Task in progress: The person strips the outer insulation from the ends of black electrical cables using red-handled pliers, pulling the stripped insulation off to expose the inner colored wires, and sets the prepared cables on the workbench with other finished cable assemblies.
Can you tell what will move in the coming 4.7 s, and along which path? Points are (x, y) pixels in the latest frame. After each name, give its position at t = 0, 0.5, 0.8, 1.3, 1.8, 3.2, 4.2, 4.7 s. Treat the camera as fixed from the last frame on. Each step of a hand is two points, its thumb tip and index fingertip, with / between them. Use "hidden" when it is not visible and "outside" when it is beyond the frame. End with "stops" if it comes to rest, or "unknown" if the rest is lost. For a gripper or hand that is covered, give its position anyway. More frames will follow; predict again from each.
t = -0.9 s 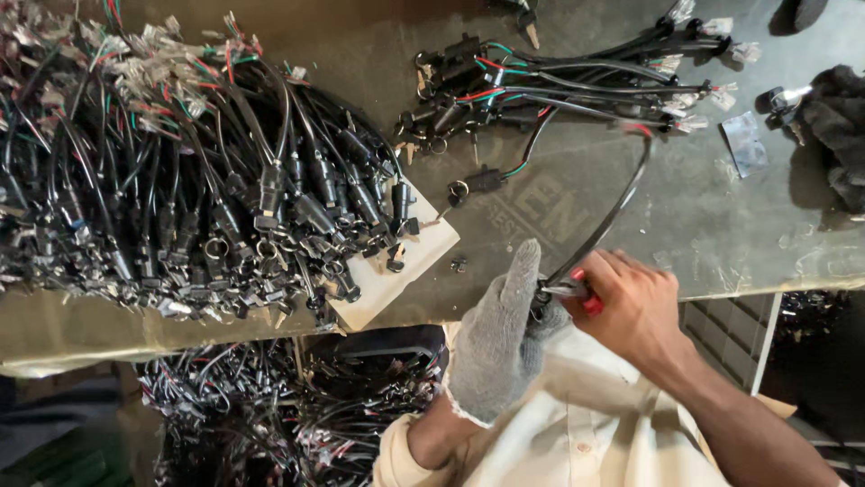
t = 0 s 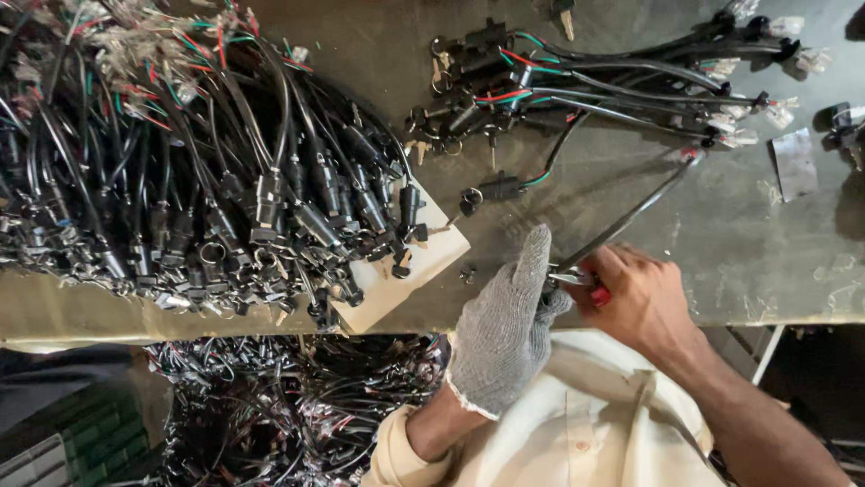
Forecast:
red-handled pliers: (587, 283) (580, 262) (566, 223) (596, 206) stops
black cable with key switch: (615, 226) (604, 244) (260, 131) hidden hidden hidden hidden hidden
black cable with key switch: hidden hidden hidden (602, 158) (661, 142) (659, 286) (447, 222) (471, 203)
left hand: (560, 303)/(536, 231) (550, 306)/(547, 244) (303, 224)/(251, 222) (526, 236)/(489, 166) (563, 261)/(575, 270) (625, 328)/(609, 308) (571, 255)/(551, 223) (563, 254)/(557, 210)
right hand: (571, 290)/(593, 272) (566, 276)/(568, 245) (557, 205)/(579, 153) (607, 191)/(600, 182) (654, 207)/(610, 233) outside (580, 249)/(575, 216) (581, 256)/(563, 227)

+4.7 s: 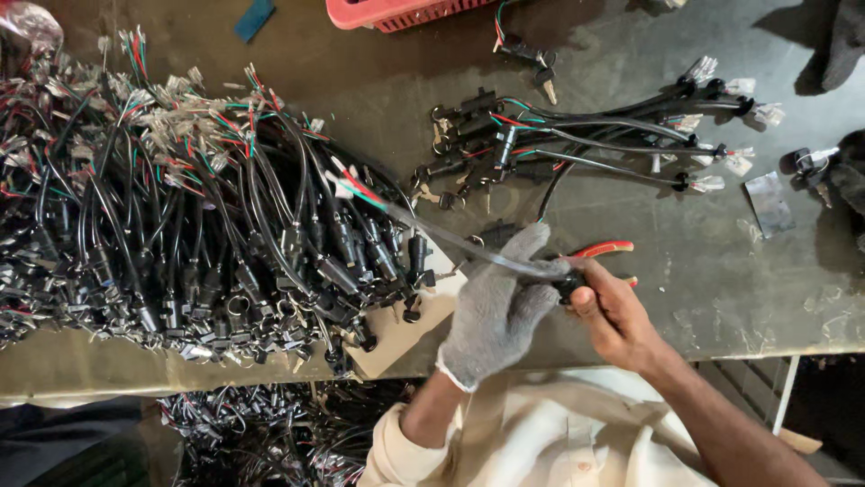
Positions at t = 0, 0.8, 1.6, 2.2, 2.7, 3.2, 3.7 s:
red-handled pliers: (587, 262) (587, 262) (587, 262) (619, 296) (604, 307) (591, 307) (601, 314)
black cable with key switch: (473, 250) (519, 309) (509, 201) (592, 224) (618, 255) (572, 216) (598, 228)
left hand: (559, 295)/(551, 256) (571, 357)/(582, 326) (530, 296)/(535, 273) (553, 310)/(571, 278) (557, 339)/(558, 274) (567, 335)/(534, 272) (554, 326)/(542, 275)
right hand: (578, 296)/(560, 268) (579, 336)/(551, 303) (576, 320)/(595, 255) (583, 309)/(587, 300) (589, 302)/(595, 280) (575, 325)/(586, 294) (579, 322)/(598, 308)

